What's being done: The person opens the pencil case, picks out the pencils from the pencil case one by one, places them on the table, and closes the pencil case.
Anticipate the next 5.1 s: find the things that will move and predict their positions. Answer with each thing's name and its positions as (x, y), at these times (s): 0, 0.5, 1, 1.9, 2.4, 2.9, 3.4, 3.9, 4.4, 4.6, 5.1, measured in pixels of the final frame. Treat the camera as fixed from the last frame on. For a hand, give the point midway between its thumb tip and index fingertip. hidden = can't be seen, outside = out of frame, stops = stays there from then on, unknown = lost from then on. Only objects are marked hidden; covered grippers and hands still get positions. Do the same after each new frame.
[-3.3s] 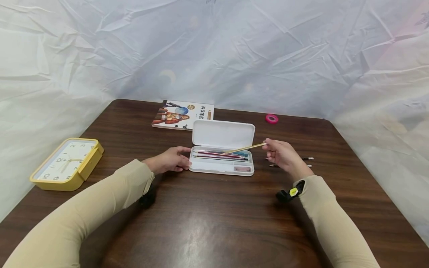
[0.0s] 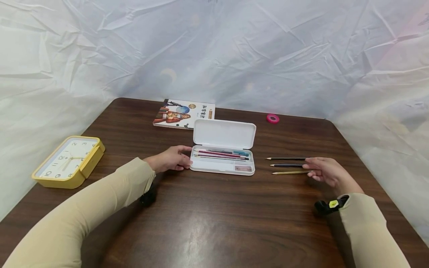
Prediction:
right hand: (310, 161) (298, 154) (285, 147) (254, 151) (246, 154) (243, 156) (245, 158) (243, 159) (243, 160) (244, 158) (246, 151)

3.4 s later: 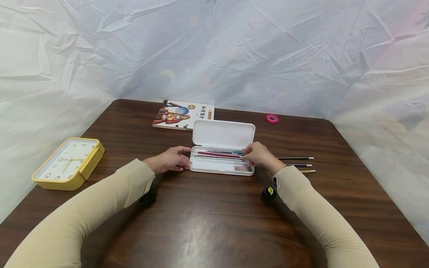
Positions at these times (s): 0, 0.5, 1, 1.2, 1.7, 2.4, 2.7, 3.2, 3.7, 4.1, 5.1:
red pencil: (221, 154) (221, 154) (221, 155) (220, 155) (221, 151) (241, 146) (257, 149) (280, 159) (298, 171) (300, 177) (298, 176)
right hand: (244, 158) (243, 159) (243, 160) (244, 158) (246, 151) (269, 142) (284, 142) (309, 153) (331, 168) (332, 173) (327, 174)

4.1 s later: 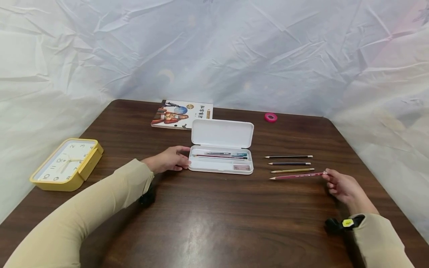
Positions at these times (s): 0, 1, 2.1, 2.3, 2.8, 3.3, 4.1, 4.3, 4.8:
right hand: (331, 172) (326, 172) (316, 158) (313, 155) (305, 145) (290, 141) (261, 148) (256, 150) (247, 154)

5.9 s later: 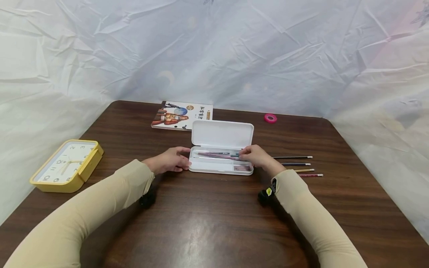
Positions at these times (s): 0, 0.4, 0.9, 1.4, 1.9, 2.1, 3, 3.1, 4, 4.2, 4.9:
pink striped pencil: (219, 156) (218, 158) (218, 158) (224, 148) (237, 151) (245, 150) (267, 159) (274, 161) (287, 177) (290, 178) (297, 180)
right hand: (240, 158) (241, 163) (243, 164) (245, 154) (261, 145) (270, 145) (296, 153) (302, 156) (315, 172) (319, 175) (324, 179)

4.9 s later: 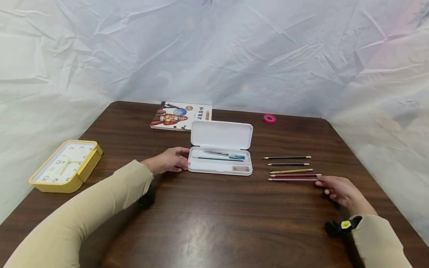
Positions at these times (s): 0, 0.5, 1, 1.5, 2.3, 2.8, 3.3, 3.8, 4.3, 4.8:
right hand: (322, 179) (321, 175) (310, 165) (289, 157) (262, 156) (249, 157) (243, 159) (240, 162) (242, 164) (245, 148)

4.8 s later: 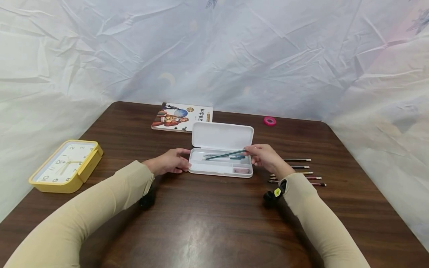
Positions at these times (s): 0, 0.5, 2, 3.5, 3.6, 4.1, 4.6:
teal pencil: (226, 154) (236, 148) (289, 149) (297, 185) stops
right hand: (246, 150) (261, 143) (319, 144) (326, 182) (325, 184) (323, 183) (323, 181)

